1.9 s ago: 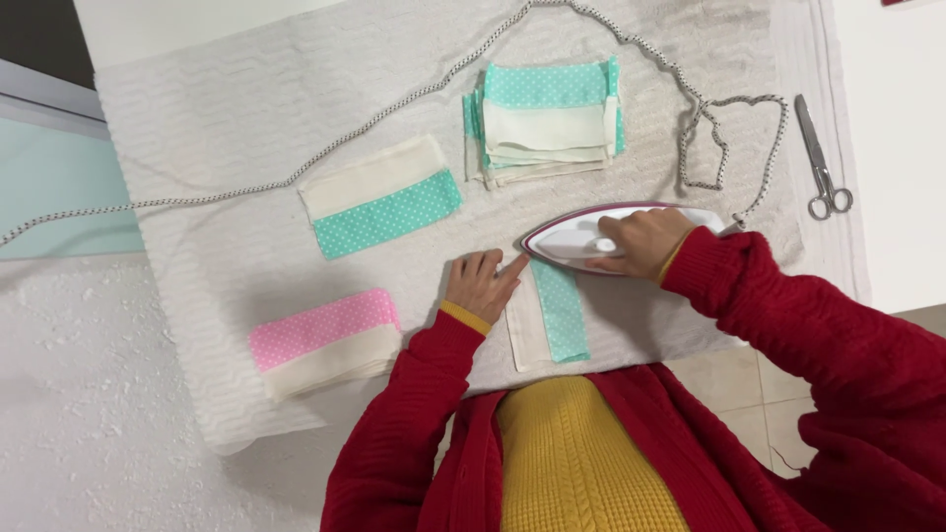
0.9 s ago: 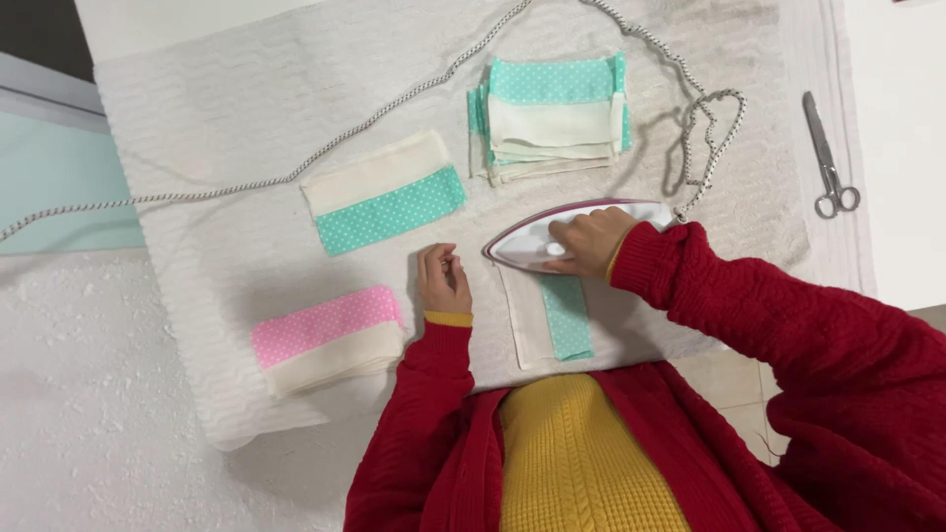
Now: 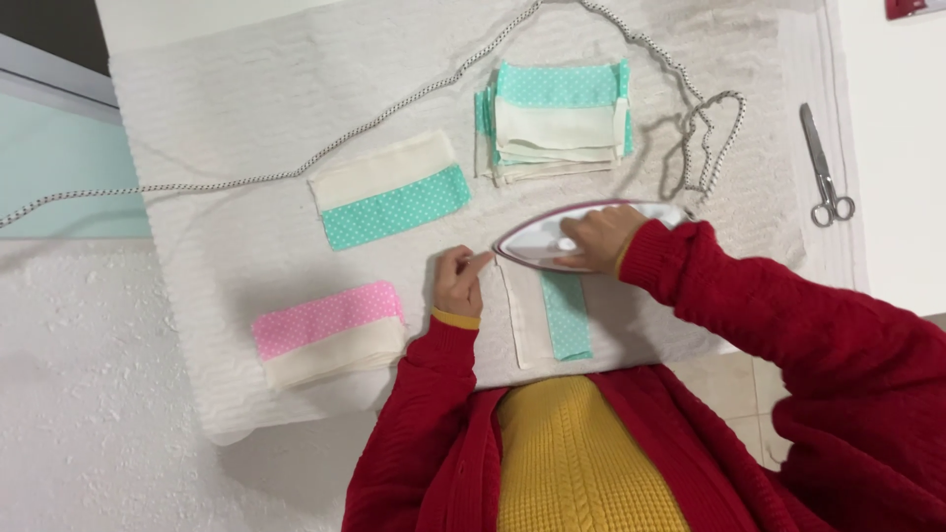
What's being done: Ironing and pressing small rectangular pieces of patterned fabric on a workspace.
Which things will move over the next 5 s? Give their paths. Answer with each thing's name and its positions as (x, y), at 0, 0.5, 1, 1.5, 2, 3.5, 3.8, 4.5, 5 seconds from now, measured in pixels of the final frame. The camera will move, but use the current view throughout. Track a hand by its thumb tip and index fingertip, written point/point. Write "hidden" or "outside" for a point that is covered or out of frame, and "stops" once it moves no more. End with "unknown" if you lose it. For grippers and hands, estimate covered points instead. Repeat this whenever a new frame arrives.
white and maroon iron: (594, 236) (660, 238) (584, 246) (577, 242) (658, 238) (724, 232) (724, 232) (662, 286) (649, 289)
teal dotted and cream fabric piece: (547, 307) (547, 307) (547, 307) (547, 307) (556, 297) (527, 265) (518, 257) (515, 255) (512, 249)
left hand: (468, 274)/(485, 255) (473, 274)/(499, 260) (454, 282)/(459, 262) (454, 270)/(456, 258) (533, 247)/(532, 228) (557, 331)/(570, 307) (555, 325)/(567, 299) stops
right hand: (554, 261)/(580, 238) (630, 250)/(649, 226) (543, 269)/(573, 246) (537, 268)/(569, 244) (624, 252)/(646, 226) (604, 313)/(582, 298) (601, 305)/(588, 286) (655, 304)/(667, 275) (633, 297)/(654, 272)

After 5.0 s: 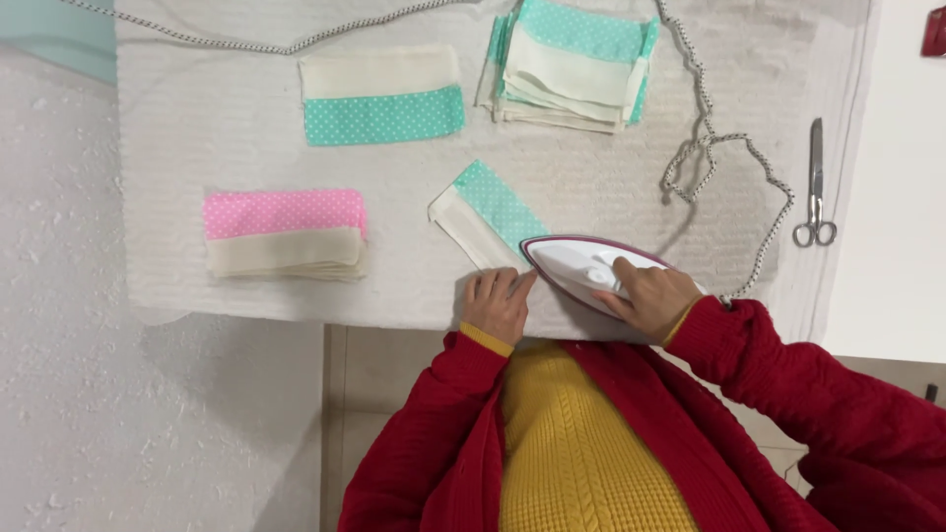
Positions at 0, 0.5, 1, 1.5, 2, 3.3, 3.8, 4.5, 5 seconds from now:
white and maroon iron: (616, 279) (663, 262) (687, 193) stops
teal dotted and cream fabric piece: (488, 222) (462, 232) (462, 223) (530, 23) (548, 37) stops
teal dotted and cream fabric piece: (381, 95) (381, 95) (381, 95) (381, 95) outside outside outside (367, 58) (532, 182)
left hand: (518, 300)/(530, 274) (424, 181)/(414, 168) (439, 185)/(431, 176) outside (430, 54)/(406, 44) (411, 60)/(399, 64) (406, 56)/(399, 57) (393, 120)/(400, 118) (498, 153)/(495, 141)
right hand: (597, 293)/(622, 273) (656, 262)/(686, 250) (474, 233)/(492, 171) (575, 23)/outside (531, 115)/(541, 91) (511, 194)/(507, 182) (512, 188)/(504, 183) (448, 190)/(452, 125) (541, 253)/(547, 235)

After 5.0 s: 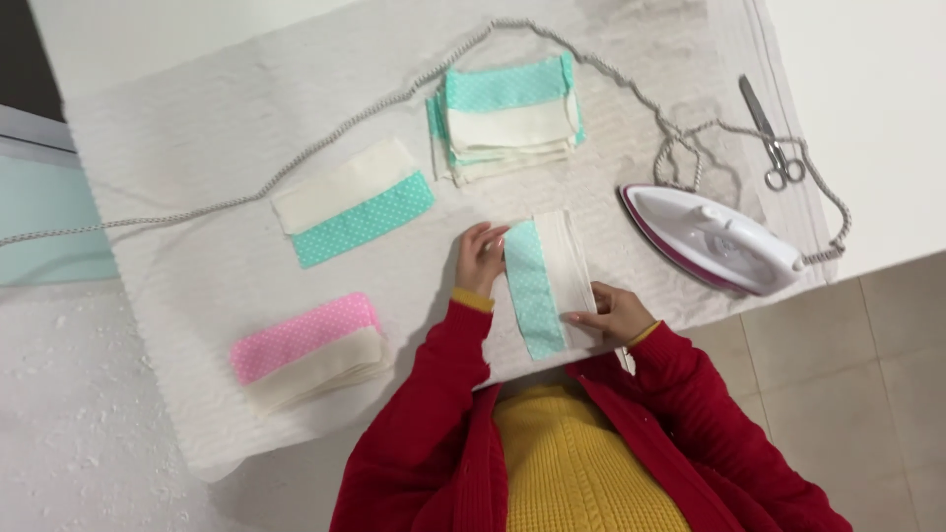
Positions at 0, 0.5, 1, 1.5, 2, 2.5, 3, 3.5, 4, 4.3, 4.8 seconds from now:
teal dotted and cream fabric piece: (551, 284) (546, 303) (552, 308) (551, 313) (553, 315) (551, 314) (552, 307) stops
left hand: (499, 238)/(491, 225) (527, 331)/(516, 318) (521, 263)/(514, 246) (517, 261)/(518, 255) (520, 275)/(522, 260) (521, 264)/(524, 249) (523, 258)/(528, 249) (522, 269)/(528, 251) (509, 283)/(519, 249) stops
right hand: (572, 318)/(570, 297) (582, 303)/(582, 283) (535, 255)/(533, 227) (538, 258)/(538, 248) (547, 263)/(535, 256) (545, 257)/(539, 250) (557, 247)/(555, 238) (572, 250)/(562, 242) (670, 286)/(658, 285) (679, 280)/(659, 267) (558, 243)/(557, 211)

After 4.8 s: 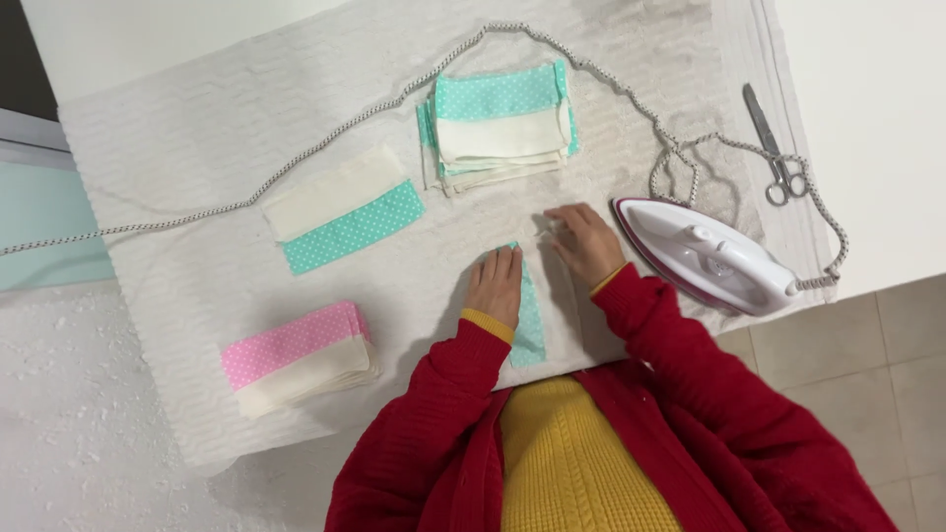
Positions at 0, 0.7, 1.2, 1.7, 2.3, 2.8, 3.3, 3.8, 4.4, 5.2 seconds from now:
white and maroon iron: (704, 256) (704, 256) (704, 256) (694, 255) (623, 236) (610, 234) (578, 231) (589, 229) (604, 225) (561, 228)
left hand: (504, 282)/(512, 244) (498, 281)/(508, 254) (536, 279)/(535, 238) (536, 279)/(536, 239) (502, 260)/(503, 241) (494, 261)/(499, 252) (457, 279)/(459, 270) (467, 265)/(461, 247) (485, 262)/(489, 252) (435, 265)/(429, 248)
right hand: (549, 240)/(547, 208) (567, 239)/(556, 231) (579, 249)/(565, 235) (674, 251)/(703, 233) (599, 254)/(621, 223) (583, 261)/(599, 226) (550, 258)/(578, 233) (569, 264)/(590, 229) (580, 258)/(596, 223) (534, 265)/(557, 231)

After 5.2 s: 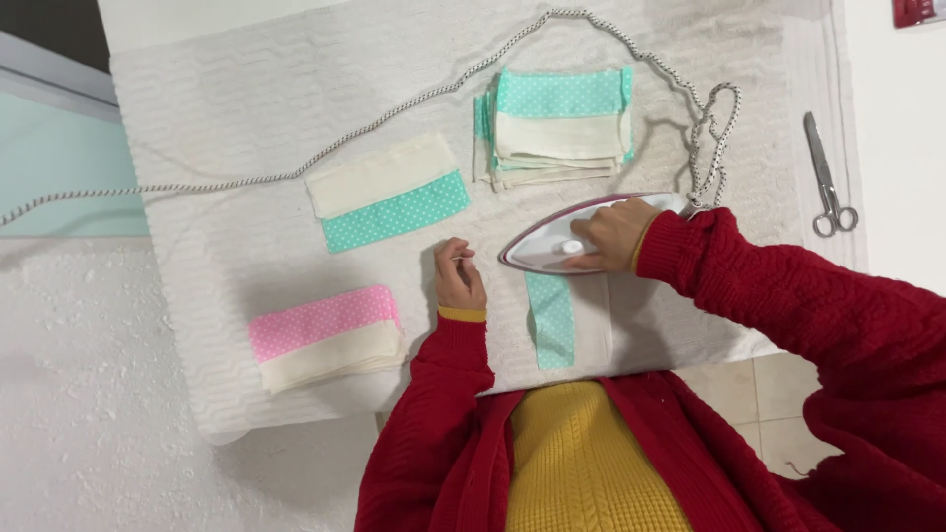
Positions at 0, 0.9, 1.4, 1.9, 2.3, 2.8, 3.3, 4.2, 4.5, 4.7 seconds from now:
white and maroon iron: (596, 235) (673, 250) (735, 248) stops
teal dotted and cream fabric piece: (571, 313) (567, 301) (562, 298) (535, 285) (544, 281) (540, 291) (545, 292) (560, 291) stops
left hand: (465, 259)/(462, 242) (530, 246)/(535, 236) (553, 243)/(548, 237) (475, 268)/(464, 244) (531, 348)/(530, 336) (529, 354)/(528, 340) (521, 272)/(508, 264) (525, 246)/(522, 234) stops
right hand: (565, 269)/(590, 239) (645, 259)/(673, 238) (655, 262)/(680, 227) (586, 302)/(573, 268) (543, 285)/(531, 268) (583, 357)/(574, 351) (587, 253)/(572, 234) (576, 237)/(577, 226) (558, 244)/(559, 228) (558, 242)/(559, 231)

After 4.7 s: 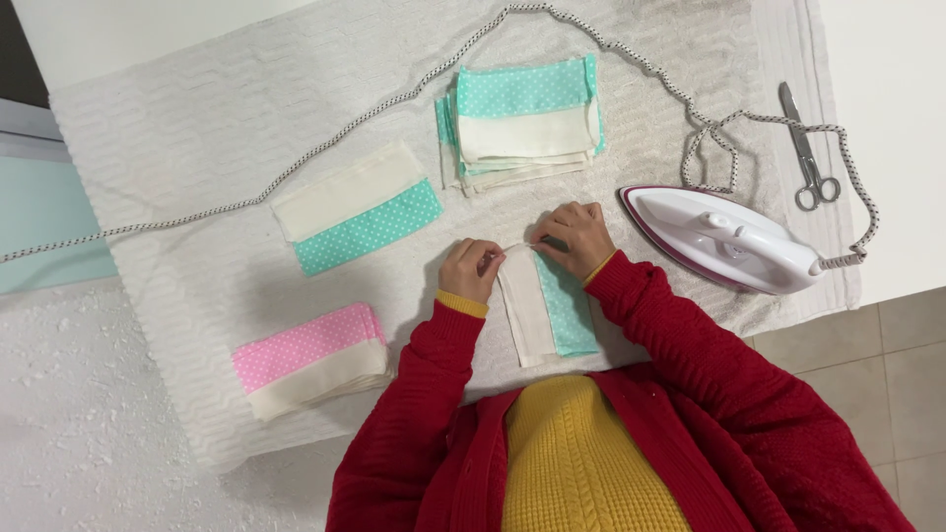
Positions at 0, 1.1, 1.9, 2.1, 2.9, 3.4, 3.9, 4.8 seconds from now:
white and maroon iron: (720, 239) (720, 239) (720, 239) (720, 239) (720, 239) (720, 239) (713, 236) (631, 238)
left hand: (504, 258)/(497, 251) (526, 292)/(531, 255) (524, 276)/(541, 250) (536, 283)/(550, 251) (546, 287)/(551, 247) (546, 285)/(552, 245) (549, 281)/(556, 245) (526, 290)/(528, 264)
right hand: (537, 249)/(537, 239) (558, 262)/(542, 251) (579, 258)/(564, 244) (581, 254)/(566, 240) (568, 251)/(582, 243) (566, 244)/(577, 239) (694, 241)/(728, 211) (604, 266)/(620, 229)

